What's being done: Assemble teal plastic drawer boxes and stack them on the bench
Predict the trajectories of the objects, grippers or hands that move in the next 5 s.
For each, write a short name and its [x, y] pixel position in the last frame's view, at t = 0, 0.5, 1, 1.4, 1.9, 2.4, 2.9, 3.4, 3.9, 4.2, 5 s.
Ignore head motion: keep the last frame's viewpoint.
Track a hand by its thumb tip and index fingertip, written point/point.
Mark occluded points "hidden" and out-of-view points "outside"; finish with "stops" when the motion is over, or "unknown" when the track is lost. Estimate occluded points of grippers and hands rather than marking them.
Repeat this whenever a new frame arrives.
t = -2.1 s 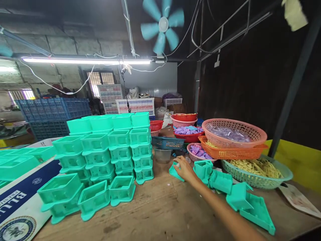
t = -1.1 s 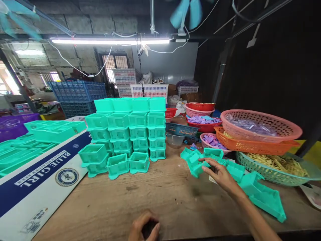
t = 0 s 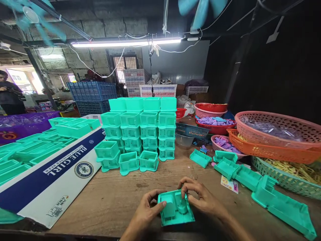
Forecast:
teal plastic box half with inner bracket: [176, 208] [155, 191] [157, 194] [160, 191] [154, 194] [155, 195] [157, 192] [156, 200] [159, 204] [158, 205] [154, 207]
teal plastic box half, tray-shaped: [201, 159] [197, 161] [182, 183] [176, 176] [179, 183] [173, 200] [181, 201] [183, 200] [172, 207] [172, 212] [166, 204]
left hand: [166, 202]/[165, 194] [152, 195]/[149, 187] [160, 212]/[148, 189] [160, 208]/[157, 197] [160, 213]/[149, 187] [161, 215]/[151, 184] [168, 218]/[155, 171] [168, 228]/[153, 178] [172, 231]/[154, 182] [172, 233]/[156, 184] [168, 234]/[152, 186]
right hand: [186, 195]/[181, 197] [205, 166]/[203, 170] [183, 192]/[184, 192] [185, 177]/[182, 168] [185, 206]/[179, 195] [178, 233]/[168, 224] [186, 224]/[183, 179] [193, 216]/[178, 182] [182, 224]/[161, 184] outside/[165, 186] [164, 235]/[162, 184]

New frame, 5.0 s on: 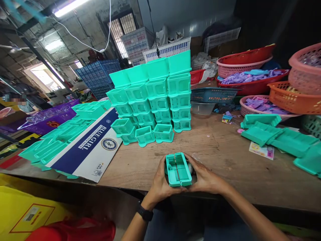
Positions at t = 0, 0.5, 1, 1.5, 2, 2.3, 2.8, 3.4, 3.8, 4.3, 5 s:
teal plastic box half, tray-shaped: [184, 169] [185, 171] [184, 171] [184, 171] [184, 171] [184, 171] [182, 172] [179, 173] [180, 173] [179, 179] [178, 182]
left hand: [187, 192]/[169, 155] [187, 192]/[169, 156] [186, 191]/[170, 156] [187, 193]/[171, 156] [187, 194]/[171, 157] [187, 194]/[171, 157] [187, 195]/[170, 155] [187, 192]/[166, 161] [184, 184]/[166, 163] [182, 190]/[165, 166] [180, 188]/[167, 169]
right hand: [184, 191]/[179, 153] [186, 193]/[178, 153] [184, 194]/[179, 154] [185, 196]/[176, 153] [186, 194]/[176, 154] [185, 192]/[177, 156] [183, 194]/[177, 154] [177, 192]/[179, 157] [184, 185]/[182, 158] [185, 184]/[178, 169] [170, 189]/[164, 187]

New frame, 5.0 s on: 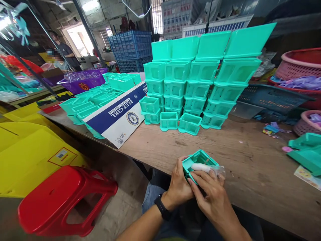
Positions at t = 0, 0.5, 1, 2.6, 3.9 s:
teal plastic box half with inner bracket: [198, 161] [199, 162] [200, 162] [200, 168] [197, 166]
teal plastic box half, tray-shaped: [201, 175] [198, 176] [200, 176] [205, 180] [203, 177]
left hand: [199, 182]/[188, 160] [195, 180]/[190, 161] [197, 182]/[190, 160] [199, 189]/[195, 166] [207, 188]/[194, 162]
right hand: [192, 179]/[185, 175] [190, 178]/[186, 178] [190, 181]/[193, 182] unknown

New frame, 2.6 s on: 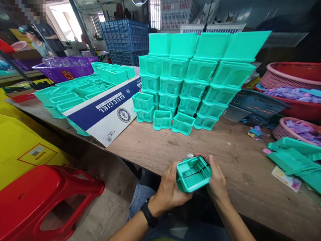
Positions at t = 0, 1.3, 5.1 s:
left hand: [189, 190]/[187, 167] [197, 189]/[186, 163] unknown

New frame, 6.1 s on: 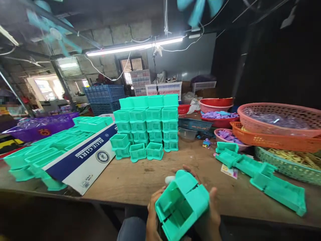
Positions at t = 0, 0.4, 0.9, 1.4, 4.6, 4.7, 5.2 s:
teal plastic box half with inner bracket: [175, 198] [175, 184] [169, 184] [167, 184] [151, 195] [150, 195] [153, 191]
teal plastic box half, tray-shaped: [192, 210] [184, 200] [177, 197] [174, 197] [164, 197] [164, 198] [166, 194]
right hand: [215, 185]/[186, 170] [201, 189]/[176, 168] [185, 180]/[170, 167] [177, 183]/[169, 167] [159, 213]/[167, 174] [160, 211]/[167, 175] [162, 210]/[169, 174]

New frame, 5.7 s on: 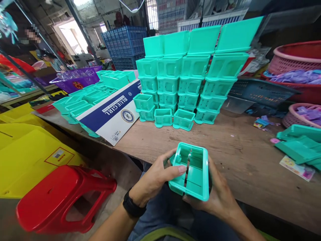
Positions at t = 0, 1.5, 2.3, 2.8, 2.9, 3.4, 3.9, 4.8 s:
teal plastic box half with inner bracket: [181, 167] [186, 166] [195, 163] [193, 164] [194, 163] [197, 165] [192, 164] [193, 154]
teal plastic box half, tray-shaped: [198, 174] [203, 172] [204, 175] [198, 174] [199, 173] [201, 175] [197, 174] [198, 165]
left hand: [191, 168]/[192, 151] [191, 160]/[191, 152] [194, 195]/[190, 156] [196, 185]/[189, 162] [195, 185]/[189, 162] [197, 187]/[194, 157] [195, 189]/[185, 154] [199, 179]/[185, 149]
right hand: [183, 191]/[203, 150] [184, 181]/[204, 157] unknown

